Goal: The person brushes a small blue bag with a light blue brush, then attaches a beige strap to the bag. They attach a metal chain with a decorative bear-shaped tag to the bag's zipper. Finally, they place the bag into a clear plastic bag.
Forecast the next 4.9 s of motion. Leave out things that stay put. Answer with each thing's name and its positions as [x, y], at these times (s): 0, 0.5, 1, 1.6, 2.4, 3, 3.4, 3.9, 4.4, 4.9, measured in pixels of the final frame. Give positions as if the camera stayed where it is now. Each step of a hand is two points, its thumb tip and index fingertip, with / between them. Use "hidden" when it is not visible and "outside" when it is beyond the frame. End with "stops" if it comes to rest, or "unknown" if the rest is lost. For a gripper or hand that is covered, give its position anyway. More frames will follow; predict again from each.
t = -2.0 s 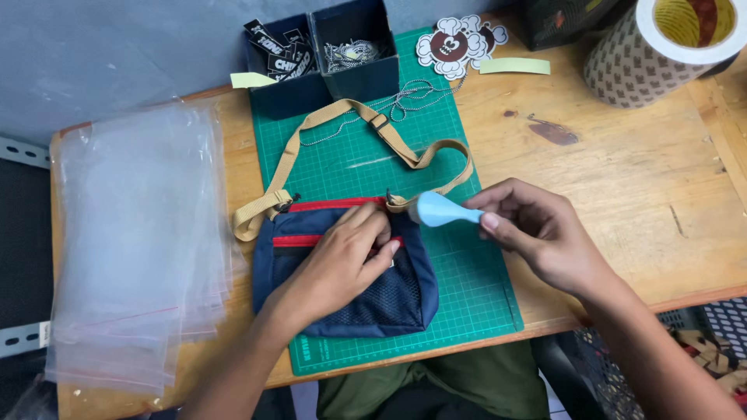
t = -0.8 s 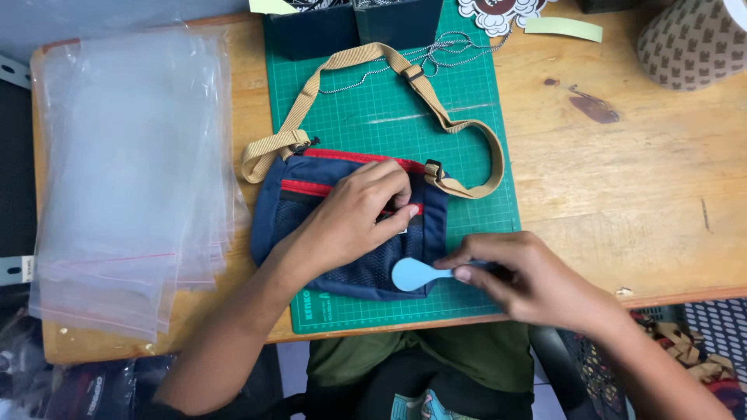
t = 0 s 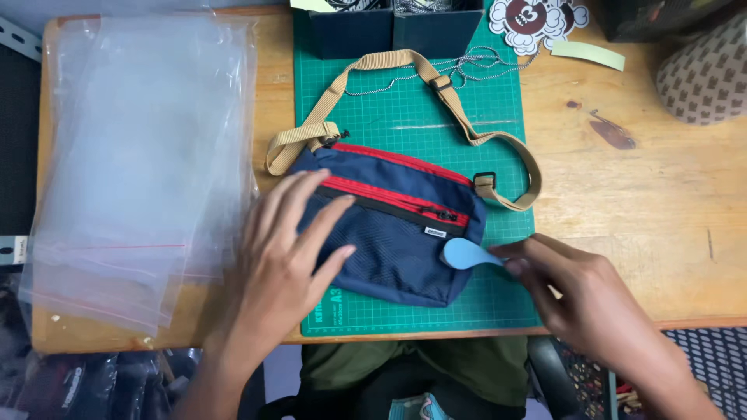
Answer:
navy blue bag with red zippers and beige strap: [385, 224] [383, 228] [379, 232] [373, 233] [384, 229] [397, 230] [394, 230] [394, 231] [405, 235] [436, 209]
light blue brush: [476, 255] [341, 219] [321, 237] [404, 191] [479, 197] [482, 206] [505, 179] [503, 183] [573, 231] [620, 164]
left hand: [352, 242]/[348, 199] [349, 271]/[278, 201] [373, 293]/[278, 198] [370, 289]/[288, 198] [409, 248]/[407, 220] [392, 216]/[373, 216] [434, 247]/[441, 175] [436, 249]/[441, 174] [474, 269]/[465, 264] [320, 187]/[342, 146]
right hand: [514, 268]/[493, 257] [364, 227]/[354, 218] [345, 230]/[335, 231] [431, 203]/[416, 192] [508, 217]/[492, 205] [507, 224]/[497, 220] [526, 195]/[516, 190] [524, 198]/[513, 193] [598, 258]/[585, 244] [646, 217]/[649, 183]

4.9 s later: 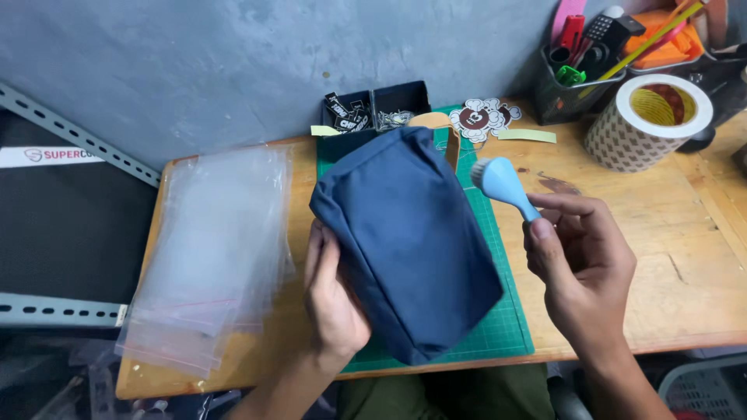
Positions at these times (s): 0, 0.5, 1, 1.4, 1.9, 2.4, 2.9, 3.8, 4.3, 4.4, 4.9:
navy blue bag with red zippers and beige strap: [409, 243] [444, 281] [428, 275] [423, 275] [425, 270] [430, 268] [377, 248] stops
light blue brush: [512, 192] [388, 236] [417, 221] [379, 259] [439, 336] [430, 291] [492, 253] [454, 239] [418, 299] [432, 238] [403, 281]
left hand: [326, 232]/[341, 206] [391, 316]/[389, 281] [380, 309]/[378, 285] [337, 281]/[356, 254] [374, 279]/[360, 251] [356, 270]/[396, 234] [387, 294]/[378, 260] [385, 306]/[343, 241] [386, 307]/[339, 241] stops
right hand: [538, 223]/[536, 202] [415, 247]/[393, 238] [442, 229]/[424, 222] [400, 254]/[385, 256] [454, 319]/[447, 334] [462, 280]/[439, 284] [520, 264]/[509, 255] [482, 255]/[465, 247] [439, 296]/[428, 296] [460, 249]/[444, 244] [428, 274]/[409, 273]

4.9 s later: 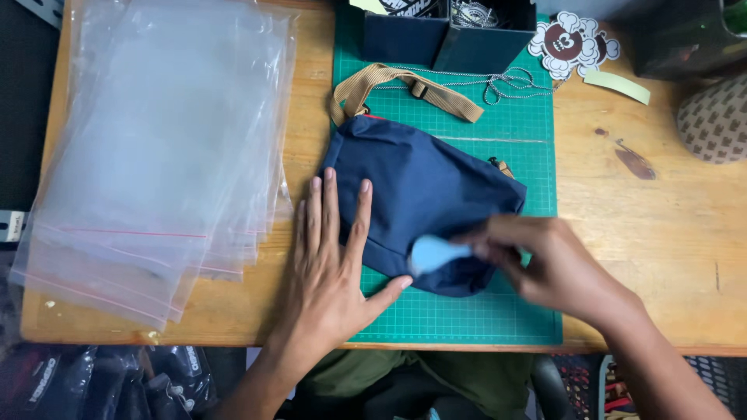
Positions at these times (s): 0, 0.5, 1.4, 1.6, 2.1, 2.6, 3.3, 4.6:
navy blue bag with red zippers and beige strap: [421, 204] [423, 202] [422, 210] [421, 211] [421, 207] [446, 241] [449, 231] [446, 238]
light blue brush: [444, 252] [427, 244] [372, 202] [371, 173] [366, 215] [423, 248] [408, 164] [417, 249]
left hand: [411, 277]/[366, 184] [413, 289]/[371, 201] [351, 277]/[351, 268] [351, 279]/[352, 271] [350, 279]/[352, 281] [366, 292]/[364, 288] [364, 189]/[362, 162] [351, 176]/[358, 173]
right hand: [479, 251]/[454, 245] [458, 245]/[441, 247] [402, 205]/[387, 205] [404, 173]/[385, 169] [393, 204]/[380, 211] [447, 232]/[432, 240] [434, 152]/[428, 154] [428, 231]/[439, 243]

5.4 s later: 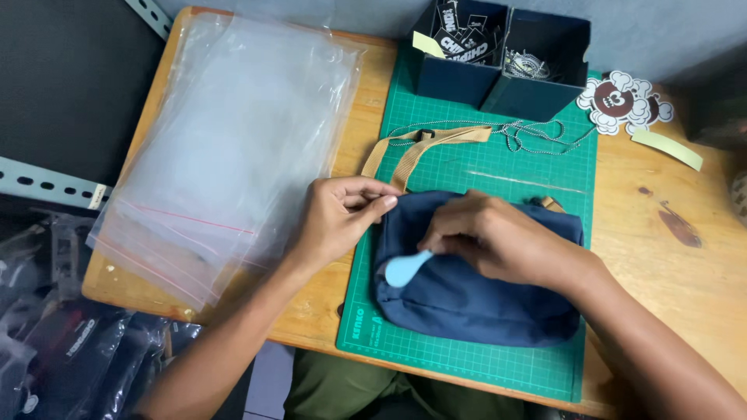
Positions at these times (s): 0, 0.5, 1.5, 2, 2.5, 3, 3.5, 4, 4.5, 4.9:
navy blue bag with red zippers and beige strap: [479, 268] [467, 284] [475, 277] [477, 276] [477, 274] [477, 271] [477, 272] [476, 272] [475, 272] [479, 267]
light blue brush: [412, 265] [391, 248] [460, 307] [435, 291] [450, 293] [447, 219] [416, 269] [417, 262] [480, 268] [470, 234]
left hand: [396, 202]/[397, 193] [398, 201]/[399, 193] [396, 308]/[408, 223] [394, 317]/[407, 222] [395, 311]/[408, 226] [397, 311]/[418, 207] [396, 316]/[421, 197] stops
right hand: [424, 248]/[437, 258] [409, 240]/[417, 252] [482, 296]/[475, 301] [463, 288]/[460, 298] [476, 293]/[466, 296] [473, 224]/[469, 220] [440, 262]/[438, 270] [442, 264]/[438, 263] [514, 271]/[499, 270] [498, 248]/[492, 245]

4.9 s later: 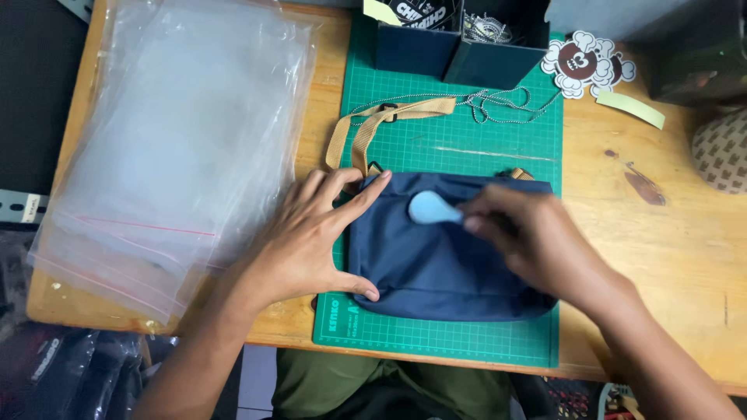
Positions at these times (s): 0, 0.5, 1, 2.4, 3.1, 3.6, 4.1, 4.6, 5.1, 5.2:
navy blue bag with red zippers and beige strap: [453, 245] [454, 248] [453, 250] [445, 251] [443, 250] [439, 252] [451, 250] [438, 250] [430, 250] [430, 249]
light blue brush: [441, 211] [394, 220] [525, 214] [565, 230] [569, 295] [537, 308] [439, 315] [471, 341] [597, 228] [598, 274]
left hand: [376, 302]/[390, 177] [376, 302]/[390, 173] [377, 300]/[391, 175] [444, 301]/[466, 210] [439, 325]/[467, 208] [427, 331]/[465, 212] [389, 325]/[439, 221] [379, 331]/[437, 224] [450, 321]/[487, 238] [451, 320]/[487, 238]
right hand: [470, 223]/[464, 221] [408, 225]/[403, 219] [549, 222]/[544, 216] [552, 227]/[548, 226] [595, 312]/[589, 308] [567, 330]/[551, 319] [477, 310]/[466, 306] [507, 320]/[499, 321] [589, 236]/[593, 240] [591, 270]/[584, 273]

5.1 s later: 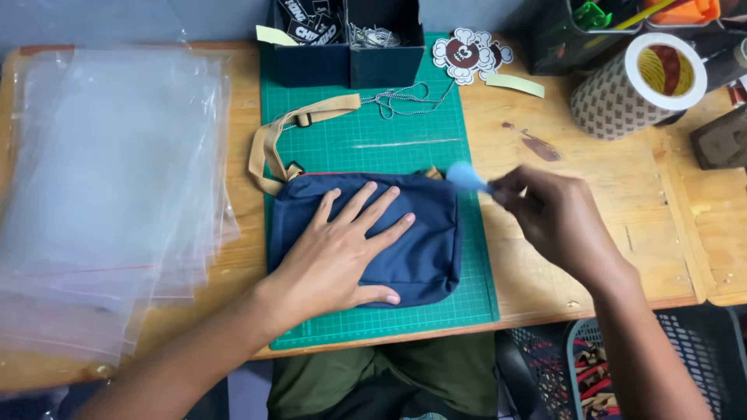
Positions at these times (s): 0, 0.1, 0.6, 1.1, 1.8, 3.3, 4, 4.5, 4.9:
navy blue bag with red zippers and beige strap: [365, 239] [366, 238] [367, 239] [368, 238] [368, 246] [357, 240] [405, 189] [386, 223] [377, 227]
light blue brush: [474, 181] [483, 220] [477, 267] [529, 137] [458, 151] [450, 140] stops
left hand: [398, 301]/[412, 218] [398, 300]/[412, 218] [399, 307]/[411, 219] [401, 304]/[409, 219] [402, 305]/[397, 228] [296, 185]/[269, 193] [177, 157]/[190, 112] [327, 194]/[313, 150] [318, 183]/[299, 174]
right hand: [496, 196]/[501, 200] [504, 226]/[501, 230] [491, 276]/[488, 286] [552, 156]/[552, 154] [490, 166]/[486, 165] [400, 188]/[393, 185] [476, 157]/[466, 59] [448, 196]/[438, 166] [420, 170]/[418, 145]

